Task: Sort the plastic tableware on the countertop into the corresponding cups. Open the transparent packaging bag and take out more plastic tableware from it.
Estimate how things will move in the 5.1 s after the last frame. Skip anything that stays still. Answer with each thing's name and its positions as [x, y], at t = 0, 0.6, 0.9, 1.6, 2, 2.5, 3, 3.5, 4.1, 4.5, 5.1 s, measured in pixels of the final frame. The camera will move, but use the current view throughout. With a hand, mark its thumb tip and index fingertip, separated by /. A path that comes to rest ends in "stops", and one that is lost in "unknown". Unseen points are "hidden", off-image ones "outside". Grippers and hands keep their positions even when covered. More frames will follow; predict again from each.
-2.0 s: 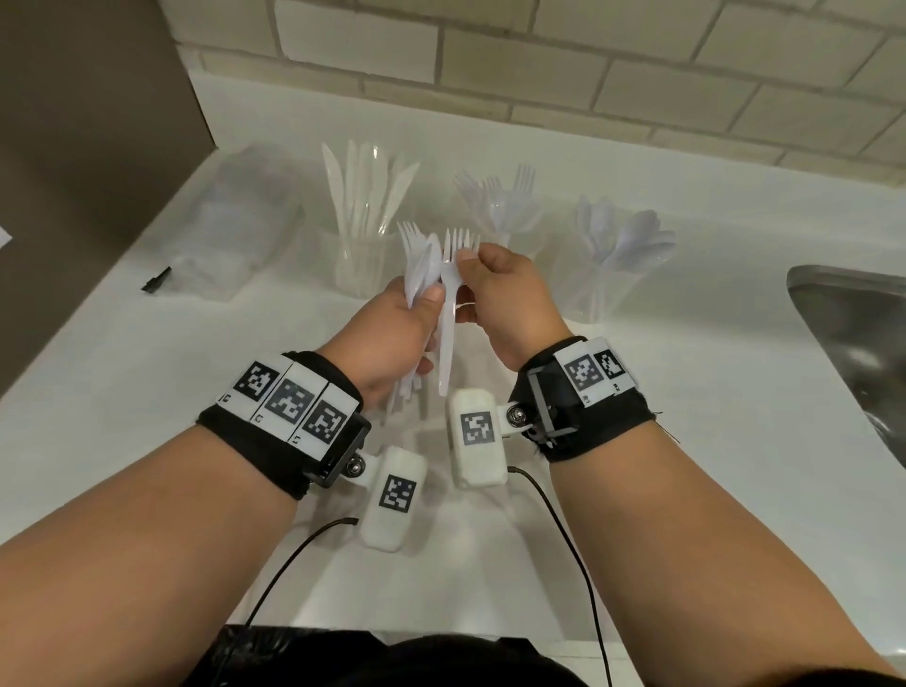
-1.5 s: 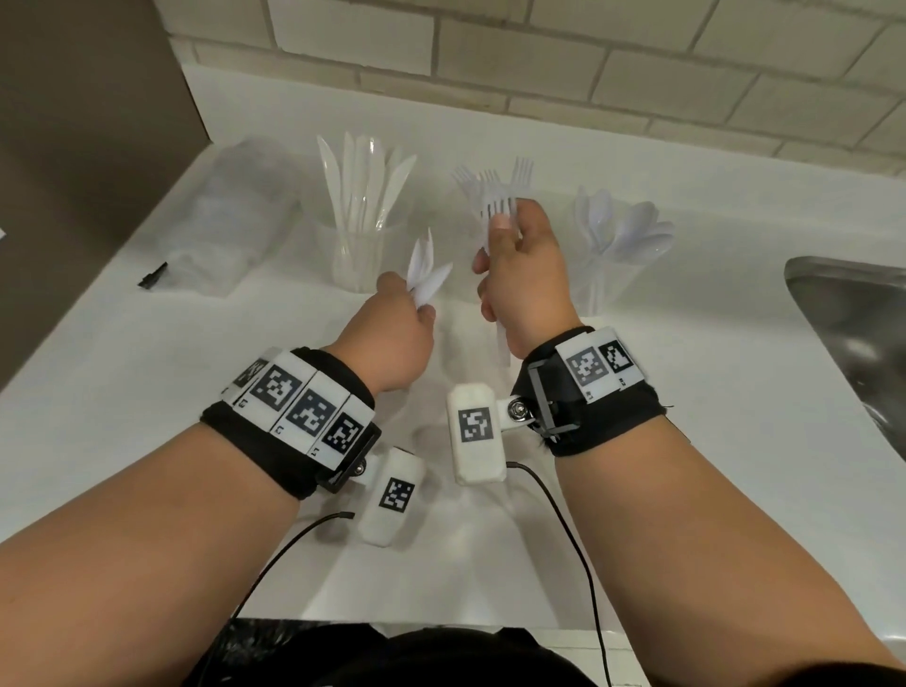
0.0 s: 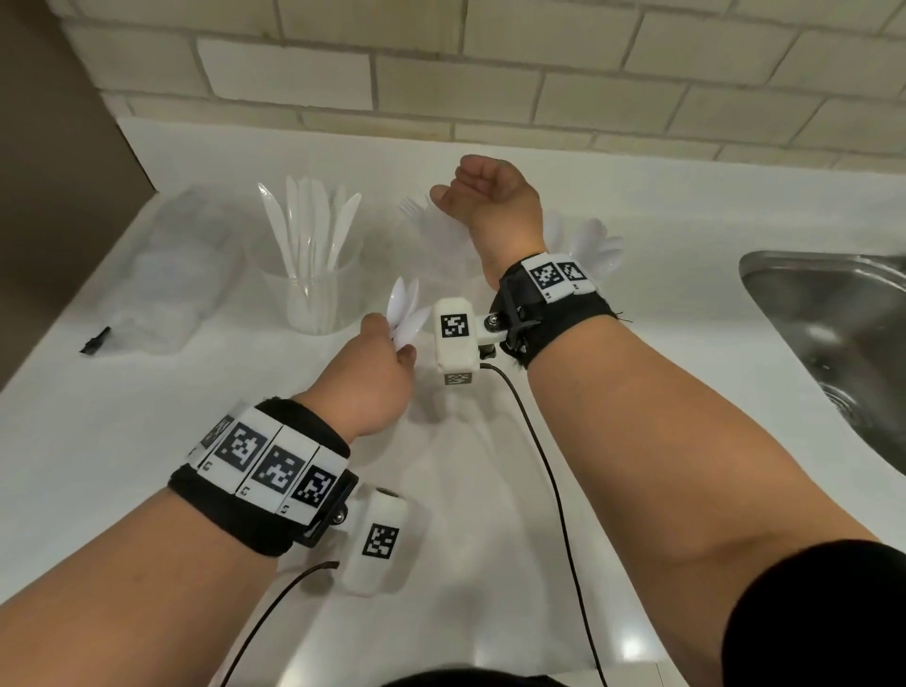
clear zip bag with black seal: [173, 272] [173, 272] [173, 272] [173, 272] [173, 272] [173, 272] [173, 272] [182, 264] [243, 405] [345, 461] [488, 376]
small bunch of white plastic spoons: [402, 320] [415, 329] [444, 318] [434, 357] [472, 330] [597, 208] hidden hidden hidden hidden hidden
left hand: [409, 341]/[395, 343] [430, 314]/[447, 327] [451, 319]/[467, 338] [486, 360]/[468, 368] [493, 348]/[478, 378] [426, 431]/[407, 439] [188, 399]/[175, 382] [155, 304]/[108, 318] [216, 401]/[174, 395] [300, 437]/[309, 406] [381, 440]/[381, 368]
right hand: [434, 192]/[460, 171] [436, 279]/[444, 302] [463, 295]/[445, 304] [428, 325]/[423, 302] [475, 301]/[468, 281] [634, 177]/[617, 134] [302, 196]/[275, 174] [193, 347]/[181, 296] [237, 410]/[264, 360] [373, 361]/[389, 302] [604, 239]/[608, 239]

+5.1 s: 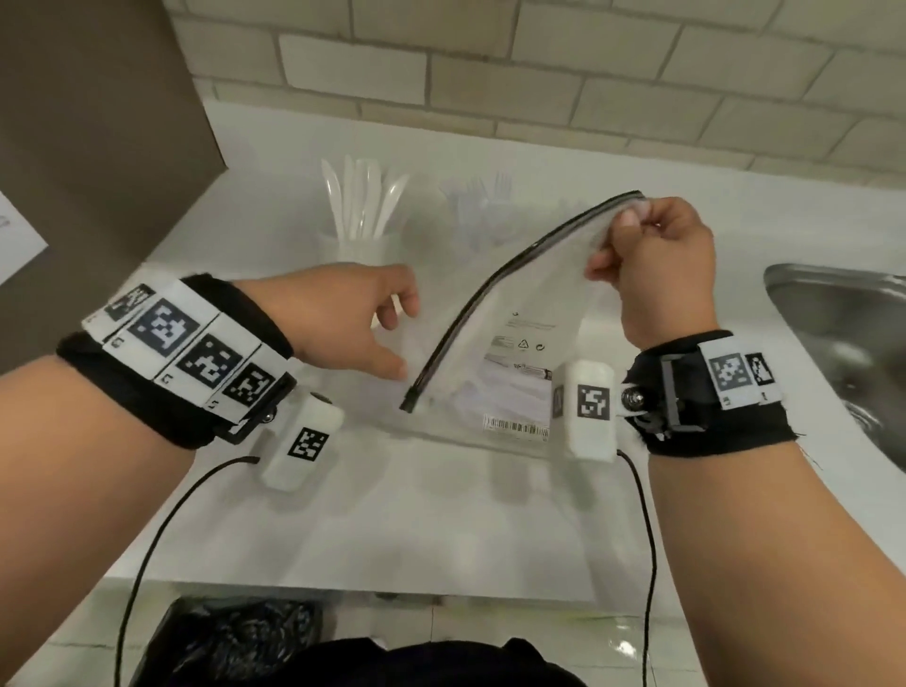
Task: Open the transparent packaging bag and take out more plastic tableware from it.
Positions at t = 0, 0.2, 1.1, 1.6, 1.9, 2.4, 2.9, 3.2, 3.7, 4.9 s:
clear zip bag with black seal: [510, 340] [522, 346] [472, 358] [449, 320] [442, 321] [455, 344] [466, 357] [470, 369] [480, 338] [445, 345]
left hand: [413, 373]/[418, 315] [474, 430]/[455, 335] [460, 298]/[439, 296] [350, 161]/[355, 172] [343, 177]/[303, 119] [461, 248]/[457, 247] [479, 268]/[460, 265] [473, 252]/[476, 263] [449, 234]/[454, 252] [410, 341]/[402, 310]
right hand: [625, 217]/[627, 215] [625, 250]/[656, 199] [439, 273]/[437, 247] [546, 205]/[541, 212] [626, 220]/[595, 207] [564, 204]/[532, 195] [470, 225]/[482, 258] [488, 234]/[486, 259] [534, 255]/[514, 266] [496, 317]/[480, 230]

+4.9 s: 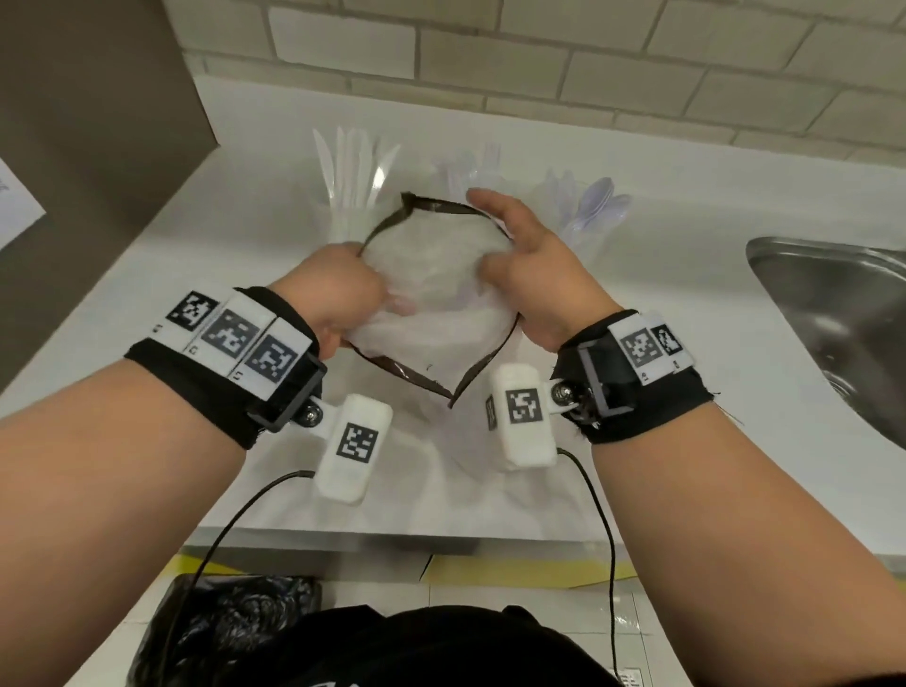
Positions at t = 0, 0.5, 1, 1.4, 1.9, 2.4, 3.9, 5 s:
clear zip bag with black seal: [436, 305] [445, 315] [434, 334] [441, 346] [419, 347] [429, 339] stops
bunch of mixed plastic cutlery: hidden [436, 317] [436, 317] [436, 317] [436, 317] [410, 346] [408, 322] [411, 323]
left hand: [402, 300]/[394, 273] [400, 304]/[433, 280] [437, 365]/[411, 299] [425, 375]/[426, 270] [408, 382]/[388, 326] [406, 391]/[393, 314] [375, 354]/[385, 277] [407, 304]/[389, 307]
right hand: [484, 274]/[468, 190] [503, 324]/[443, 267] [503, 352]/[445, 272] [478, 291]/[447, 278] [424, 344]/[442, 344] [410, 368]/[426, 351] [442, 344]/[432, 318] [417, 341]/[424, 332]

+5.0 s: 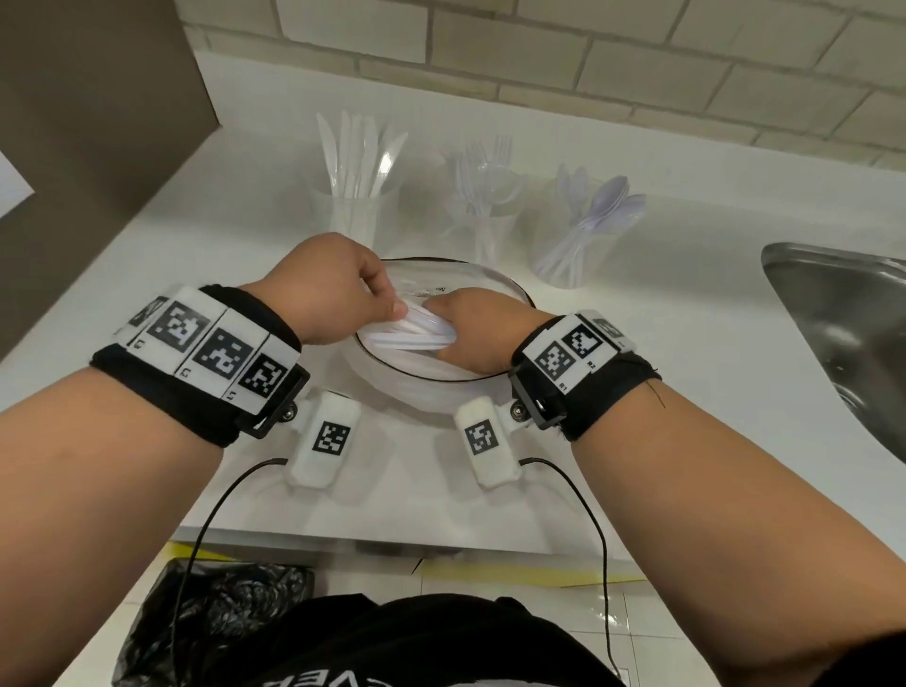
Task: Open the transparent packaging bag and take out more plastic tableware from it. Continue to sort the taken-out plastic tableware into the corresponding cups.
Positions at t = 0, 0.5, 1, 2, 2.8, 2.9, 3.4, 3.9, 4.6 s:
clear zip bag with black seal: [436, 340] [434, 354] [300, 304] [203, 277] stops
bunch of mixed plastic cutlery: [411, 329] [469, 269] [507, 235] [386, 348] [407, 353] [418, 288] [418, 334] [396, 296] [396, 286]
left hand: [407, 302]/[389, 305] [367, 325]/[419, 318] [179, 299]/[238, 294] [431, 295]/[451, 342] [455, 352]/[452, 346] [434, 335]/[431, 331] [475, 371]/[470, 362] [461, 311]/[457, 284] [436, 267]/[457, 274]
right hand: [417, 342]/[425, 331] [434, 277]/[447, 261] [490, 200]/[494, 197] [395, 332]/[398, 307] [439, 302]/[409, 256] [481, 305]/[457, 181] [416, 277]/[422, 197] [390, 255]/[422, 272] [483, 225]/[469, 226]

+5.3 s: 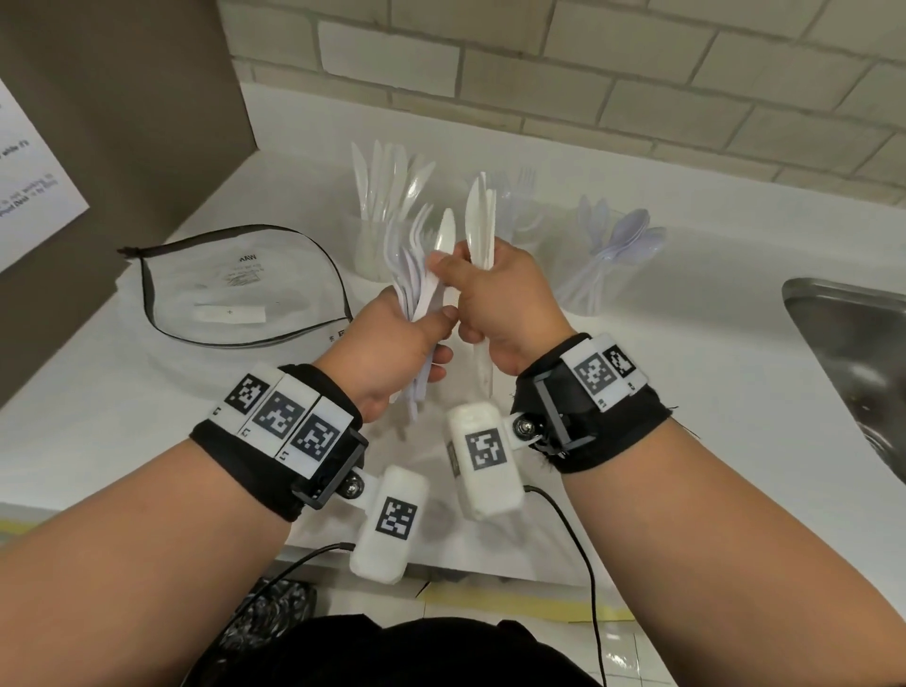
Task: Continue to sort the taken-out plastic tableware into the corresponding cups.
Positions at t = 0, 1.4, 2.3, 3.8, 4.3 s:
bunch of mixed plastic cutlery: [418, 305] [379, 295] [431, 320] [437, 322] [449, 307]
bunch of white plastic forks: hidden hidden [481, 302] [490, 274] [522, 234]
left hand: [456, 302]/[445, 295] [412, 285]/[421, 291] [470, 298]/[485, 294] [474, 328]/[470, 347] [483, 324]/[473, 343]
right hand: [436, 256]/[453, 268] [428, 147]/[431, 126] [490, 268]/[469, 271] [442, 270]/[450, 245] [479, 212]/[489, 212]

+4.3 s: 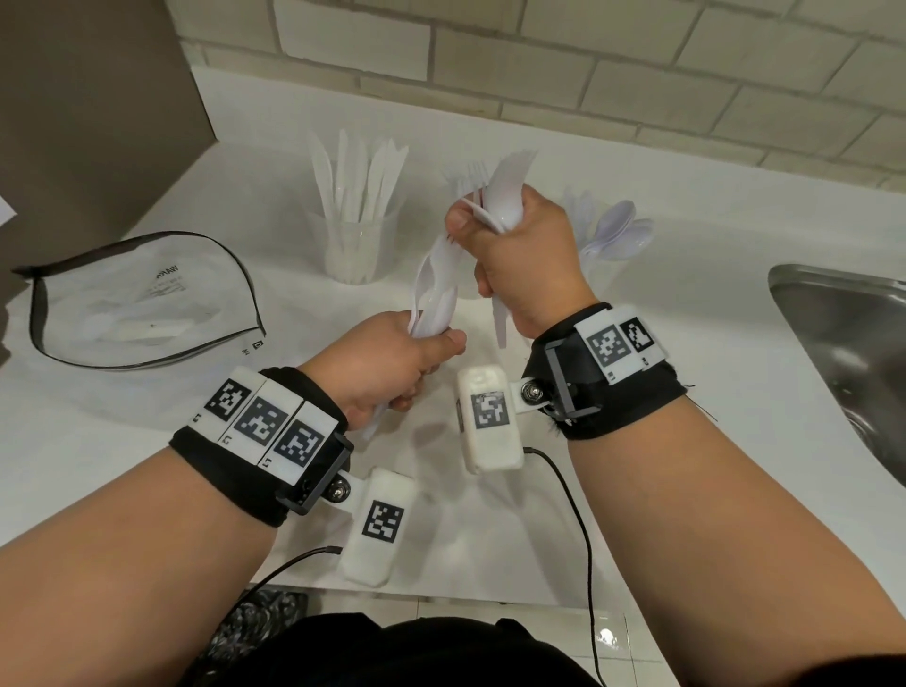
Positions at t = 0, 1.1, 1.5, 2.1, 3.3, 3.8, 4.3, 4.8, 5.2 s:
clear zip bag with black seal: [142, 309] [142, 309] [142, 309] [142, 309] [142, 309] [142, 309] [168, 328] [160, 347] [183, 359]
bunch of mixed plastic cutlery: [426, 314] [385, 322] [395, 321] [395, 327] [473, 339] [667, 155] hidden hidden hidden
bunch of white plastic forks: [501, 234] [528, 128] [552, 66] [467, 196] hidden hidden hidden hidden hidden
left hand: [463, 333]/[453, 352] [425, 293]/[429, 319] [434, 293]/[439, 318] [434, 298]/[439, 321] [502, 336]/[509, 378] [383, 274]/[369, 234] [217, 415]/[185, 343] [256, 444]/[247, 381] [247, 476]/[240, 418]
right hand: [454, 212]/[465, 212] [497, 137]/[510, 97] [504, 44]/[541, 28] [474, 127]/[514, 107] [485, 302]/[462, 255] [736, 107]/[706, 99] [585, 197]/[594, 175] [217, 369]/[193, 354] [228, 398]/[225, 345]

